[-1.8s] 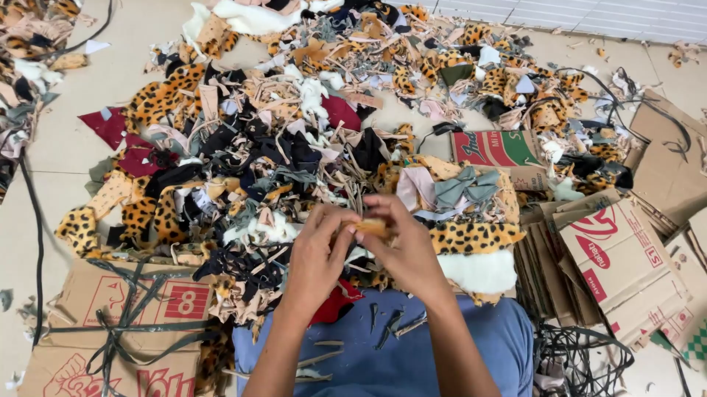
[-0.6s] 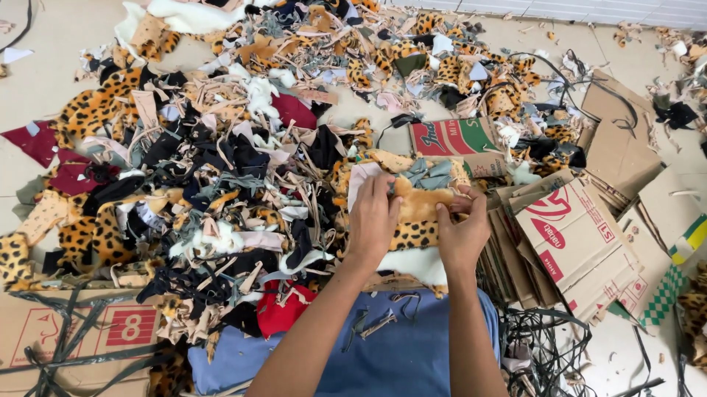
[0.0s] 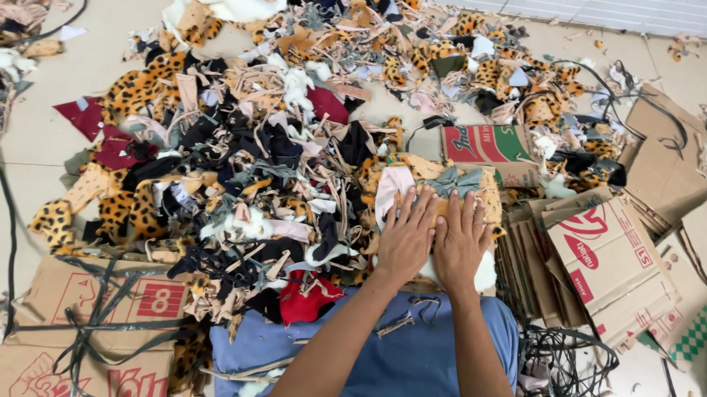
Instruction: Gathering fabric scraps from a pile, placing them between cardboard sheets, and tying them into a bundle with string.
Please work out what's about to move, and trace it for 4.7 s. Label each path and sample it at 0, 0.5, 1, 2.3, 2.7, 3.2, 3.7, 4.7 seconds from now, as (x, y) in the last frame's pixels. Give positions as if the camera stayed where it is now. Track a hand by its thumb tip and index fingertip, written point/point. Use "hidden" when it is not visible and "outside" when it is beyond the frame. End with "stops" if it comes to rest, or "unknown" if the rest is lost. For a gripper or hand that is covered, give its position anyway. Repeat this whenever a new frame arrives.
long leopard-print strip: hidden hidden hidden (233, 186) (330, 218) (439, 222) (471, 182) (452, 180)
left hand: (434, 226)/(438, 195) (419, 242)/(419, 214) (272, 200)/(239, 190) (236, 192)/(235, 163) (321, 242)/(319, 198) (407, 218)/(395, 196) (438, 172)/(427, 159) (449, 205)/(455, 178)
right hand: (441, 220)/(454, 194) (442, 219)/(461, 190) (288, 276)/(293, 226) (277, 246)/(288, 211) (353, 206)/(354, 194) (482, 220)/(498, 213) (502, 190)/(525, 189) (453, 200)/(464, 178)

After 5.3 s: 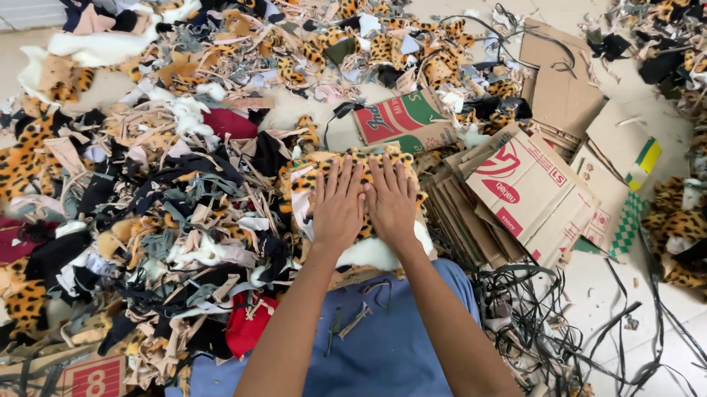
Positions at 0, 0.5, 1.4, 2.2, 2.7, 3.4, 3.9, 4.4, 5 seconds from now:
long leopard-print strip: (362, 165) (347, 168) stops
olive green fabric scrap: hidden hidden hidden hidden hidden (126, 211) (118, 210) (68, 221) (70, 188)
left hand: (362, 191)/(361, 163) (340, 212)/(334, 185) (207, 259)/(198, 232) (149, 227)/(144, 229) (177, 240)/(181, 241) (199, 242)/(201, 245) (218, 257)/(214, 256) (207, 247)/(204, 248) (207, 249)/(207, 247)
right hand: (366, 184)/(371, 159) (366, 185)/(375, 157) (243, 230)/(246, 230) (205, 252)/(199, 237) (171, 204)/(180, 155) (197, 231)/(205, 215) (159, 206)/(162, 194) (174, 225)/(192, 225) (241, 207)/(226, 171)

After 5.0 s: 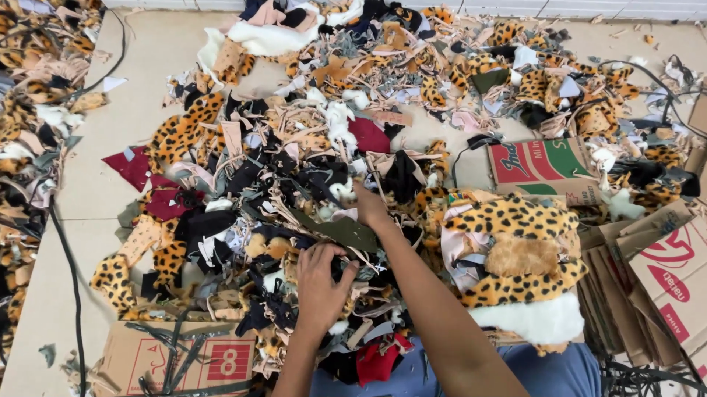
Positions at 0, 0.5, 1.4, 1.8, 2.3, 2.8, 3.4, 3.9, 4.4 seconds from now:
small leopard-print scrap: hidden hidden hidden (374, 154) (366, 232) (369, 249) (462, 258) (479, 246) (473, 244)
left hand: (354, 262)/(348, 258) (362, 240)/(345, 216) (360, 262)/(348, 247) (348, 245)/(331, 213) (306, 266)/(300, 213) (364, 283)/(358, 211) (466, 278)/(445, 251) (484, 277)/(463, 254) (456, 263)/(456, 259)
right hand: (361, 215)/(353, 177) (347, 228)/(337, 221) (367, 210)/(366, 210) (378, 181)/(387, 150) (383, 257)/(367, 198) (386, 249)/(386, 255) (477, 258)/(476, 243) (491, 246)/(494, 233) (481, 252)/(483, 239)

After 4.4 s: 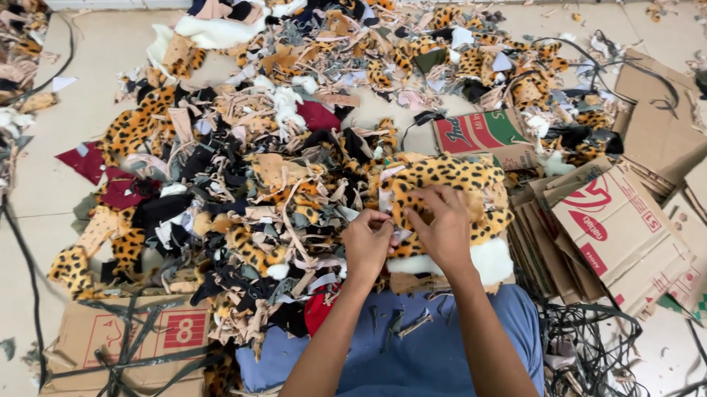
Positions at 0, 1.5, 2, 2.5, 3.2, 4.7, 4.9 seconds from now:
tapered leopard-print scrap: hidden (355, 240) (492, 214) (493, 208) (486, 200) (499, 202) (499, 202)
left hand: (390, 221)/(392, 219) (359, 202)/(346, 201) (497, 188)/(510, 179) (493, 184)/(498, 162) (443, 206)/(443, 180) stops
right hand: (411, 208)/(411, 195) (347, 235)/(332, 218) (489, 243)/(485, 240) (511, 227)/(515, 223) (443, 213)/(453, 187) (450, 213)/(458, 187) (449, 214)/(459, 188)

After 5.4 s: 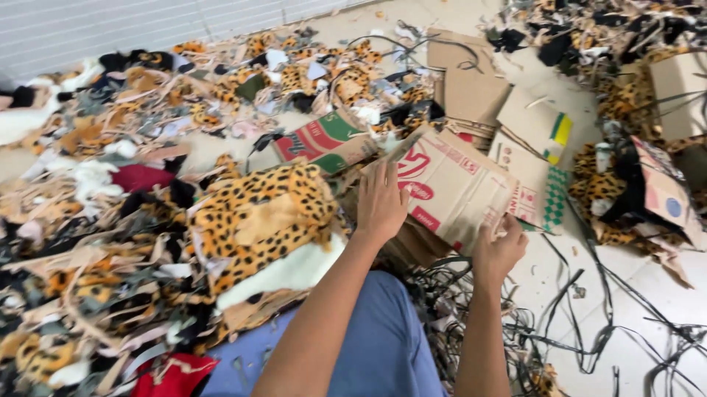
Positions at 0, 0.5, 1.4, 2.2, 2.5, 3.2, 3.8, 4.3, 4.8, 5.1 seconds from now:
red-printed Nabati cardboard sheet: (451, 187) (465, 191) (262, 239) (280, 226) (278, 227) (273, 231) (265, 237) (270, 239) (267, 238) (261, 240)
black plastic string: (263, 141) (263, 141) (263, 141) (263, 141) (263, 141) (303, 273) (281, 179) (264, 205) stops
left hand: (407, 192)/(396, 166) (389, 192)/(387, 177) (281, 266)/(274, 229) (285, 250)/(289, 216) (283, 253)/(288, 217) (292, 257)/(288, 221) (276, 237)/(279, 233) (277, 240)/(276, 232) (275, 237)/(270, 225) (273, 239)/(267, 229)
right hand: (487, 229)/(510, 216) (507, 231)/(518, 217) (297, 248)/(290, 223) (290, 352)/(315, 364) (318, 324)/(330, 324) (284, 272)/(290, 275) (258, 117)/(262, 124) (315, 225)/(326, 185) (416, 302)/(420, 296) (270, 157)/(286, 166)

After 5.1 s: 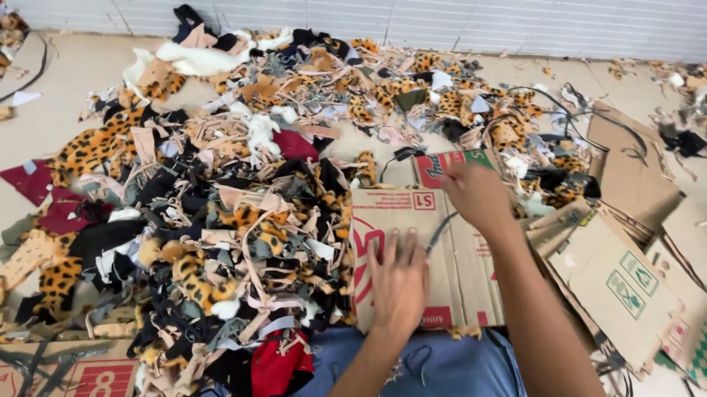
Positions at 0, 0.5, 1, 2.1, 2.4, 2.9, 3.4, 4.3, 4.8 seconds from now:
red-printed Nabati cardboard sheet: (425, 260) (411, 242) (409, 239) (425, 265) (426, 268) (427, 255) stops
black plastic string: (440, 228) (383, 172) (376, 170) (424, 180) (437, 161) (431, 236) stops
left hand: (424, 261)/(421, 249) (421, 251)/(416, 256) (418, 248)/(415, 254) (431, 256)/(428, 244) (436, 260)/(433, 251) (435, 239)/(437, 247) (434, 229)/(423, 224) (416, 235)/(424, 230) (430, 229)/(426, 230)
right hand: (444, 177)/(459, 193) (393, 199)/(393, 201) (392, 198)/(393, 199) (428, 169)/(424, 178) (463, 122)/(452, 124) (444, 254)/(436, 247) (438, 265)/(435, 246) (429, 252)/(425, 245) (433, 239)/(421, 232)

